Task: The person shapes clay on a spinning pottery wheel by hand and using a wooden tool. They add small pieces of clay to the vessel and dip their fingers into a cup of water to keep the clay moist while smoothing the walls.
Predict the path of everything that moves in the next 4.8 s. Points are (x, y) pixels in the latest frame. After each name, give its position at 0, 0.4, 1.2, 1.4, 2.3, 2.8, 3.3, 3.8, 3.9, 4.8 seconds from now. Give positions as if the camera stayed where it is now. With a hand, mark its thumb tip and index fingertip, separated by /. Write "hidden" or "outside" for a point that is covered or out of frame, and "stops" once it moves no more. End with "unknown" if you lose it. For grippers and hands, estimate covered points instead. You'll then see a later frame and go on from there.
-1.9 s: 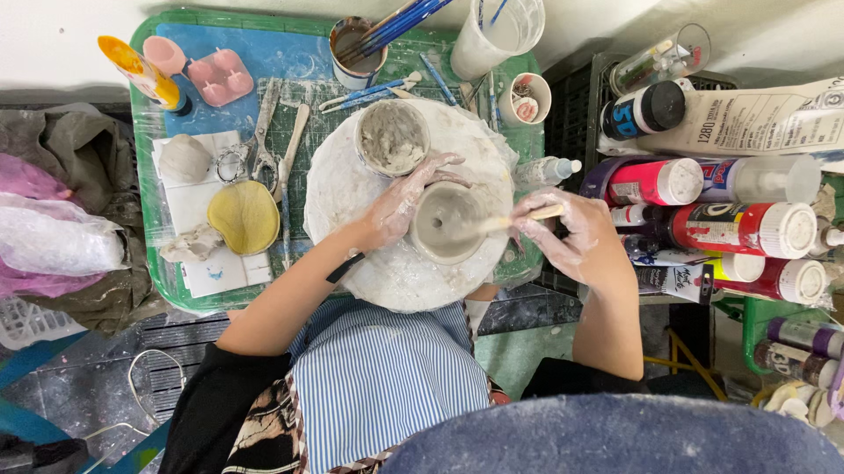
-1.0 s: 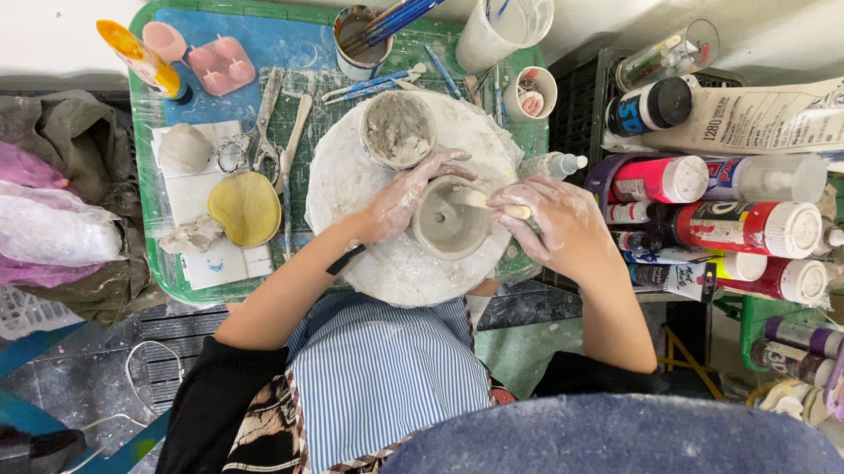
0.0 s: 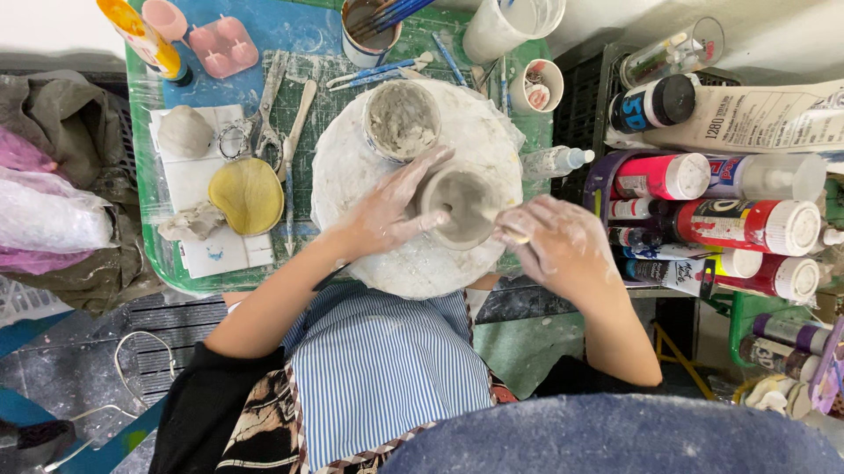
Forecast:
wooden modeling tool: (504, 228) (496, 228) (502, 208) (476, 212) (466, 181) (480, 222) (450, 179) (428, 185) (422, 182) (454, 164)
small gray clay pot: (459, 208) (456, 208) (431, 214) (423, 212) stops
left hand: (442, 222)/(443, 153) (412, 255)/(405, 172) (389, 229)/(383, 161) (407, 253)/(398, 155) (407, 266)/(406, 156) (407, 267)/(407, 159) (406, 262)/(411, 166) stops
right hand: (498, 239)/(505, 223) (494, 237)/(504, 227) (511, 213)/(510, 201) (481, 219)/(481, 207) (474, 193)/(470, 174) (476, 231)/(486, 214) (464, 190)/(456, 173) (433, 187)/(430, 173) (430, 185)/(425, 173) (456, 157)/(468, 146)

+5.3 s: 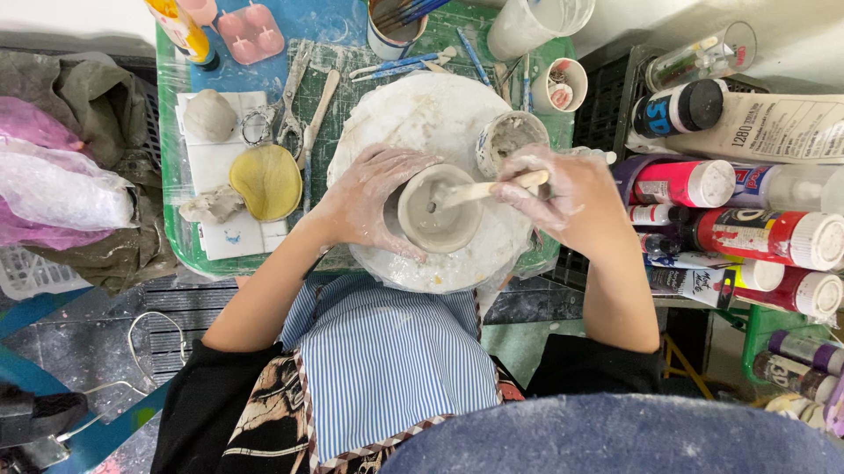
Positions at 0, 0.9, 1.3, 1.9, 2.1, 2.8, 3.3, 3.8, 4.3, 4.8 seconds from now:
wooden modeling tool: (492, 188) (502, 179) (476, 178) (448, 162) (455, 163) (458, 170) (499, 170) (478, 180) (476, 191) (453, 178)
right hand: (493, 192)/(505, 175) (500, 187)/(510, 174) (473, 156)/(486, 150) (447, 144)/(455, 145) (459, 151)/(467, 150) (459, 163)/(472, 154) (512, 152)/(519, 153) (471, 188)/(491, 169) (471, 192)/(489, 181) (447, 181)/(463, 165)

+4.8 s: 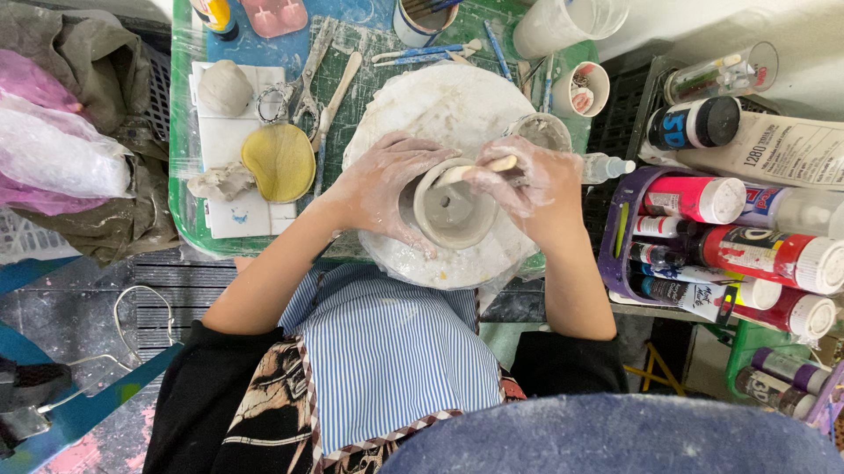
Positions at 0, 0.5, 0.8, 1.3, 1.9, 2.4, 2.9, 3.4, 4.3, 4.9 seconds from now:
wooden modeling tool: (476, 170) (488, 170) (524, 173) (489, 187) (495, 188) (497, 178) (446, 195) (487, 166) (533, 161) (528, 138)
small gray clay pot: (455, 203) (456, 203) (456, 202) (456, 203) (456, 203) (447, 196) (445, 186) (446, 182) (452, 163) (460, 149)
left hand: (431, 255)/(456, 152) (429, 258)/(457, 152) (428, 258)/(453, 152) (430, 255)/(456, 151) (428, 258)/(457, 152) (411, 213)/(416, 128) (439, 255)/(409, 129) (438, 245)/(410, 122) (437, 238)/(399, 117) (431, 224)/(416, 101)
right hand: (470, 173)/(488, 158) (481, 173)/(501, 157) (533, 166)/(545, 160) (479, 199)/(495, 176) (486, 196)/(496, 182) (499, 176)/(513, 162) (449, 210)/(453, 188) (484, 174)/(493, 154) (552, 156)/(564, 144) (545, 145)/(542, 136)

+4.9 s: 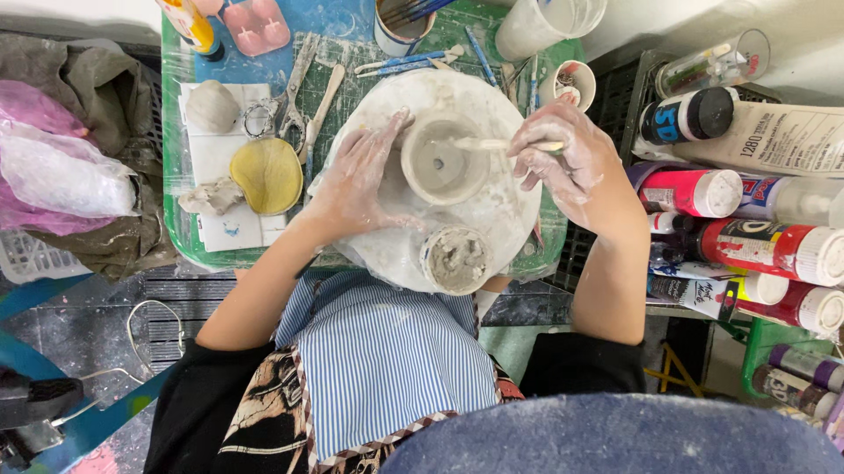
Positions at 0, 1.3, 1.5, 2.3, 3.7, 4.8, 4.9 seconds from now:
wooden modeling tool: (506, 145) (474, 161) (470, 190) (504, 207) (532, 268) (542, 146) (537, 158)
small gray clay pot: (444, 158) (438, 164) (438, 167) (430, 197) (463, 218) (448, 216) (445, 215)
left hand: (421, 233)/(399, 114) (432, 235)/(391, 126) (421, 229)/(388, 123) (429, 255)/(420, 134) (423, 284)/(404, 189) (392, 242)/(391, 161) (395, 239)/(390, 157)
right hand: (524, 152)/(520, 143) (473, 170)/(482, 153) (463, 190)/(468, 174) (515, 220)/(521, 212) (535, 265)/(554, 262) (569, 139)/(563, 136) (563, 153)/(551, 153)

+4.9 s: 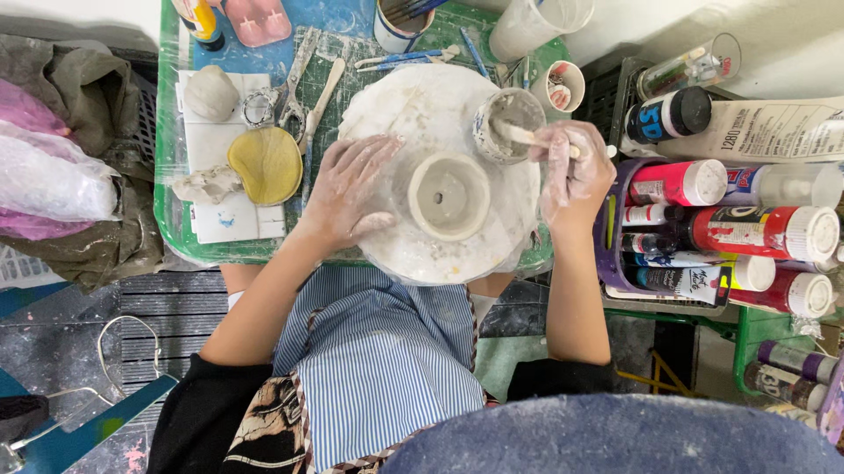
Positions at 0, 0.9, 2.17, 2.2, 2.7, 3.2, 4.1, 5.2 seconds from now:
wooden modeling tool: (534, 140) (551, 183) (484, 224) (482, 225) (502, 184) (499, 154) (496, 154) (450, 146)
small gray clay pot: (447, 196) (444, 190) (440, 188) (440, 187) (442, 188) (426, 166) (428, 164) (424, 158)
left hand: (399, 219)/(394, 141) (426, 262)/(398, 156) (438, 260)/(406, 153) (438, 260)/(406, 153) (439, 257)/(406, 160) (416, 250)/(380, 134) (416, 244)/(381, 132) (419, 222)/(379, 127)
right hand: (559, 133)/(547, 135) (597, 189)/(588, 184) (473, 236)/(485, 219) (472, 238)/(484, 222) (516, 184)/(526, 178) (516, 155)/(517, 141) (507, 152)/(514, 135) (461, 130)/(453, 112)

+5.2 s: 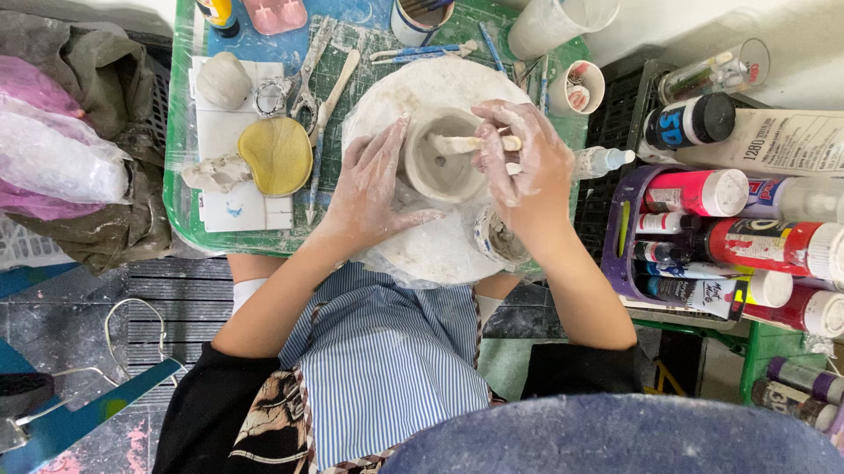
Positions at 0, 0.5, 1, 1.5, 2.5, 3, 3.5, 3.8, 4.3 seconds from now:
wooden modeling tool: (475, 145) (488, 137) (520, 147) (509, 134) (571, 228) (632, 246) (577, 242) (633, 243) (536, 172)
clay-smeared cup of slip: (502, 233) (502, 233) (502, 233) (502, 233) (519, 222) (518, 225) (516, 230) (513, 231) (441, 222)
left hand: (436, 220)/(401, 122) (429, 218)/(406, 94) (428, 218)/(399, 93) (434, 220)/(401, 111) (516, 281)/(527, 200) (511, 263)/(517, 185) (501, 268)/(515, 193) (502, 270)/(508, 191) (440, 245)/(410, 198)
right hand: (487, 130)/(481, 110) (499, 140)/(497, 114) (535, 134)/(541, 100) (519, 140)/(529, 130) (618, 234)/(614, 227) (669, 256)/(666, 250) (633, 252)/(619, 241) (678, 271)/(672, 257) (555, 210)/(550, 193)

